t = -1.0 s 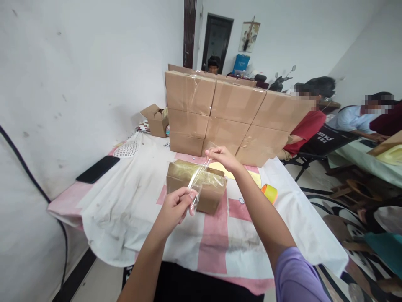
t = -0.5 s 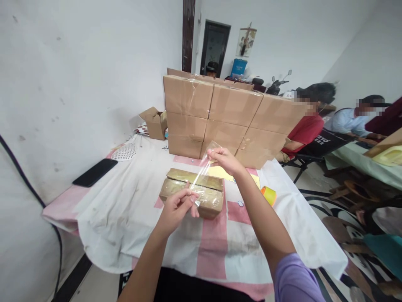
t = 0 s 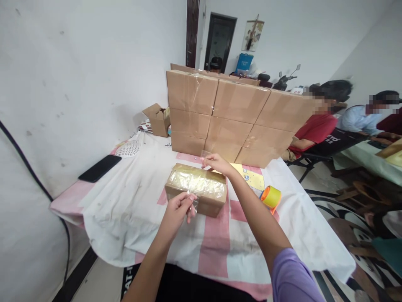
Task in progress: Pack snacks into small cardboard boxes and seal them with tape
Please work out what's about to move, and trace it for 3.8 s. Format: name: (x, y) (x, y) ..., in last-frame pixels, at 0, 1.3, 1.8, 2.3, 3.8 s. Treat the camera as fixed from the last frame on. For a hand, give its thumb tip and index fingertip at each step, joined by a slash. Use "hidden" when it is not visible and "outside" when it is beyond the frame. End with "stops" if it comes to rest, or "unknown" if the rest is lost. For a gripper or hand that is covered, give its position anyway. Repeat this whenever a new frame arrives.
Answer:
small taped cardboard box: (197, 189) (197, 188) (201, 194) (208, 217) (318, 185)
left hand: (194, 195)/(196, 200) (193, 203)/(189, 219) (196, 217)/(184, 194) unknown

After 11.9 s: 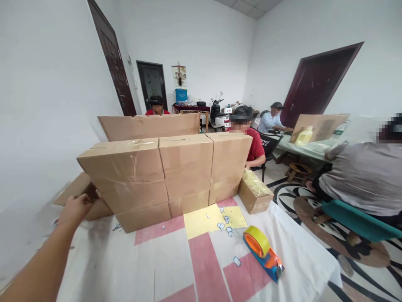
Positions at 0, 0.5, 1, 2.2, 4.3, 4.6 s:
small cardboard box with flaps: (88, 198) (114, 232) (166, 298) (195, 274) (186, 274) (186, 271)

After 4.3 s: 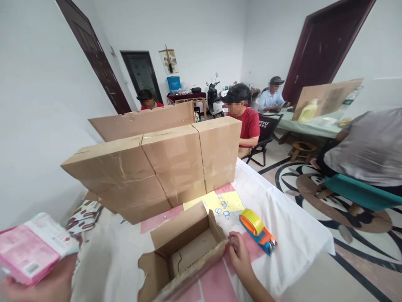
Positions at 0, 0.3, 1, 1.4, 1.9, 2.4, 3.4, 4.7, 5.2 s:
small cardboard box with flaps: (185, 254) (185, 252) (188, 251) (190, 249) (192, 256) (191, 275) (195, 277) (206, 292) (206, 292)
pink and white snack packet: hidden (47, 233) (201, 248) (196, 250) hidden hidden hidden hidden hidden
right hand: (230, 245)/(229, 236) (232, 246)/(231, 237) (231, 246)/(230, 238) (231, 247)/(227, 238) (221, 239)/(214, 245) (210, 232)/(207, 235) (217, 244)/(209, 240) unknown

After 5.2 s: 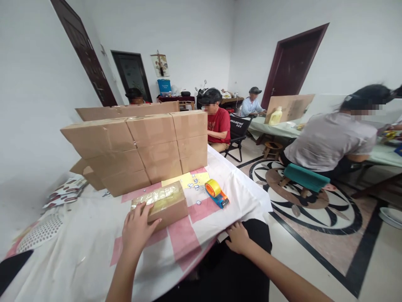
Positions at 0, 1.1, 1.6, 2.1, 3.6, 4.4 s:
orange and blue tape dispenser with yellow roll: (216, 193) (210, 187) (213, 192) (211, 195) (210, 195) (212, 191)
right hand: (227, 240)/(224, 229) (212, 186)/(211, 178) (210, 187)/(210, 179) (208, 186)/(209, 179) (204, 180)/(208, 180) (211, 180)/(212, 173)

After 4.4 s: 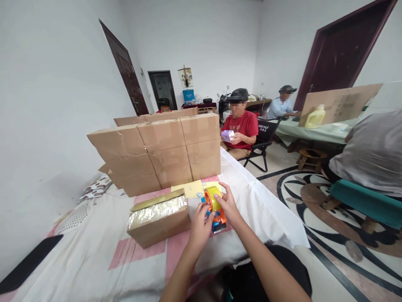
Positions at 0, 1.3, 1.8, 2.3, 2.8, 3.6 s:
left hand: (213, 213)/(214, 207) (219, 216)/(220, 219) (223, 221)/(220, 222) (223, 226)/(219, 225) stops
right hand: (214, 194)/(219, 184) (225, 187)/(219, 178) (223, 188)/(218, 181) (209, 200)/(216, 186) stops

